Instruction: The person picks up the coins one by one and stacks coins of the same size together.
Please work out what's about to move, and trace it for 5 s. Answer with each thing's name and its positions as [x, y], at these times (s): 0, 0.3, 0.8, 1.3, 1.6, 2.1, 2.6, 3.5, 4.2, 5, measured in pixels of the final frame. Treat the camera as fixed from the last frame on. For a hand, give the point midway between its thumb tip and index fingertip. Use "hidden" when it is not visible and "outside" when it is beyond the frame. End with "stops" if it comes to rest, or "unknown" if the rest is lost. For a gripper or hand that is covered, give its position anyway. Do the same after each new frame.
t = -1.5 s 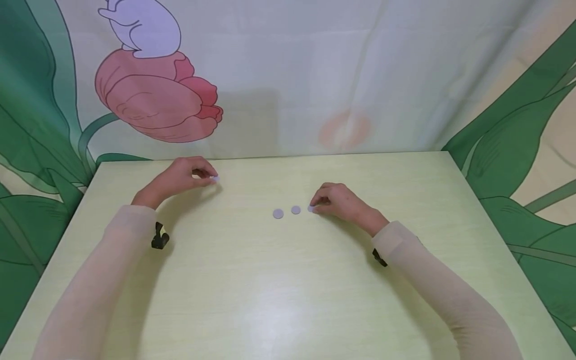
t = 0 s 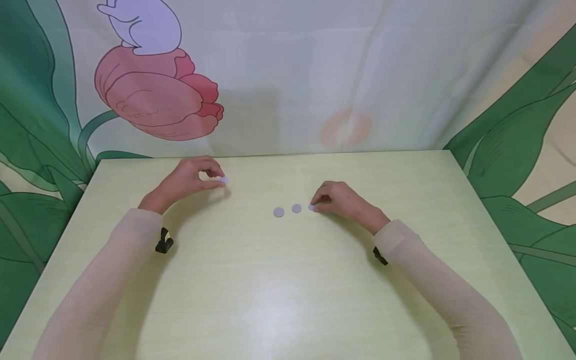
small silver coin: [224, 181] [225, 180] [233, 180] [241, 182] [245, 183] [251, 185] [259, 187] [270, 190] [272, 192] [284, 193]
left hand: [225, 182] [226, 182] [233, 182] [240, 184] [244, 185] [248, 186] [256, 189] [265, 192] [267, 194] [277, 195]

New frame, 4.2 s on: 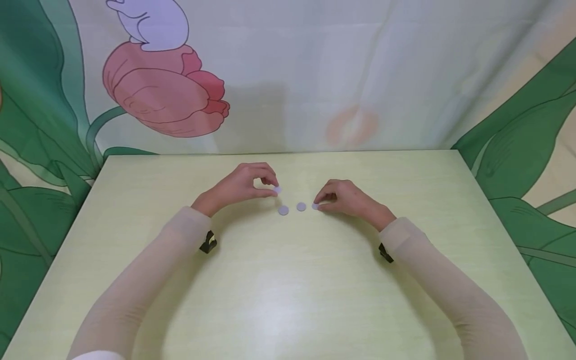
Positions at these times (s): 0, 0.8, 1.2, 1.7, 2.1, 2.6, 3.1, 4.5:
small silver coin: [277, 190] [289, 191] [293, 195] [298, 197] [304, 198] [308, 203] [313, 204] [317, 206]
left hand: [271, 192] [282, 193] [285, 196] [290, 197] [295, 199] [299, 203] [303, 203] [307, 204]

